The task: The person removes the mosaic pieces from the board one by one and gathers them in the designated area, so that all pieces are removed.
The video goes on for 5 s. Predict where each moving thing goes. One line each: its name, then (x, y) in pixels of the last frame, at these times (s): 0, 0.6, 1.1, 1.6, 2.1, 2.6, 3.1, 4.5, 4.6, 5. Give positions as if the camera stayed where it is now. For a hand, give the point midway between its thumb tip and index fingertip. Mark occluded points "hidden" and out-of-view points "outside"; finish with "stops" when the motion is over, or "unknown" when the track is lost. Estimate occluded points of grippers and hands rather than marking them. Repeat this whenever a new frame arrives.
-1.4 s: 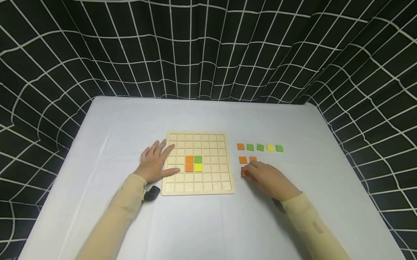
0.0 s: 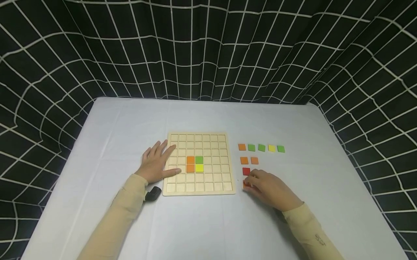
orange square tile: (191, 160) (191, 160) (191, 160) (191, 160) (189, 161) (190, 162) (190, 162) (251, 158) (256, 156) (264, 160)
right hand: (249, 188) (234, 173) (209, 161) (197, 159) (192, 160) (190, 164) (191, 163) (255, 159) (259, 160) (267, 163)

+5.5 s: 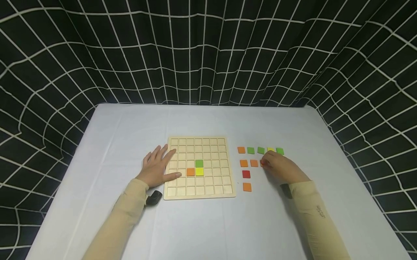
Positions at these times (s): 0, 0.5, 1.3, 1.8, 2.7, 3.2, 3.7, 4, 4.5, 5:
green square tile: (199, 164) (199, 164) (199, 164) (198, 164) (199, 165) (200, 165) (230, 157) (255, 157) (275, 164) (273, 164)
right hand: (267, 166) (260, 161) (216, 158) (204, 163) (201, 166) (203, 166) (232, 159) (257, 159) (279, 167) (278, 168)

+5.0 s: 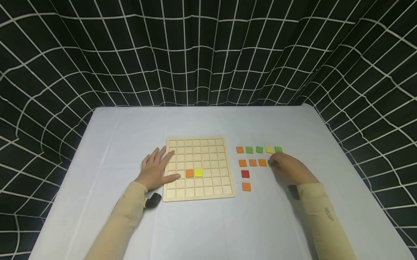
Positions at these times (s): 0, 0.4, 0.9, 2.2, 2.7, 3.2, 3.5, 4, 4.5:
yellow square tile: (199, 173) (199, 173) (199, 173) (197, 174) (197, 174) (215, 172) (241, 172) (257, 175) (256, 175)
right hand: (277, 167) (267, 161) (224, 169) (201, 175) (202, 178) (221, 174) (246, 175) (262, 178) (261, 178)

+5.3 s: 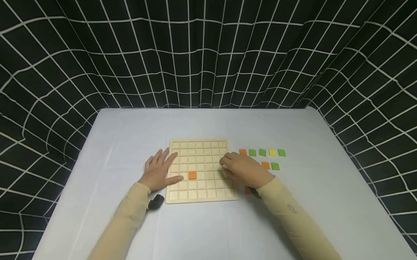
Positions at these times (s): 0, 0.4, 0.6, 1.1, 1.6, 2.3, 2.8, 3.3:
orange square tile: (192, 176) (192, 176) (191, 175) (192, 177) (193, 177) (237, 166) (265, 174) (268, 177)
right hand: (228, 168) (200, 172) (197, 175) (193, 179) (195, 178) (239, 169) (270, 176) (273, 182)

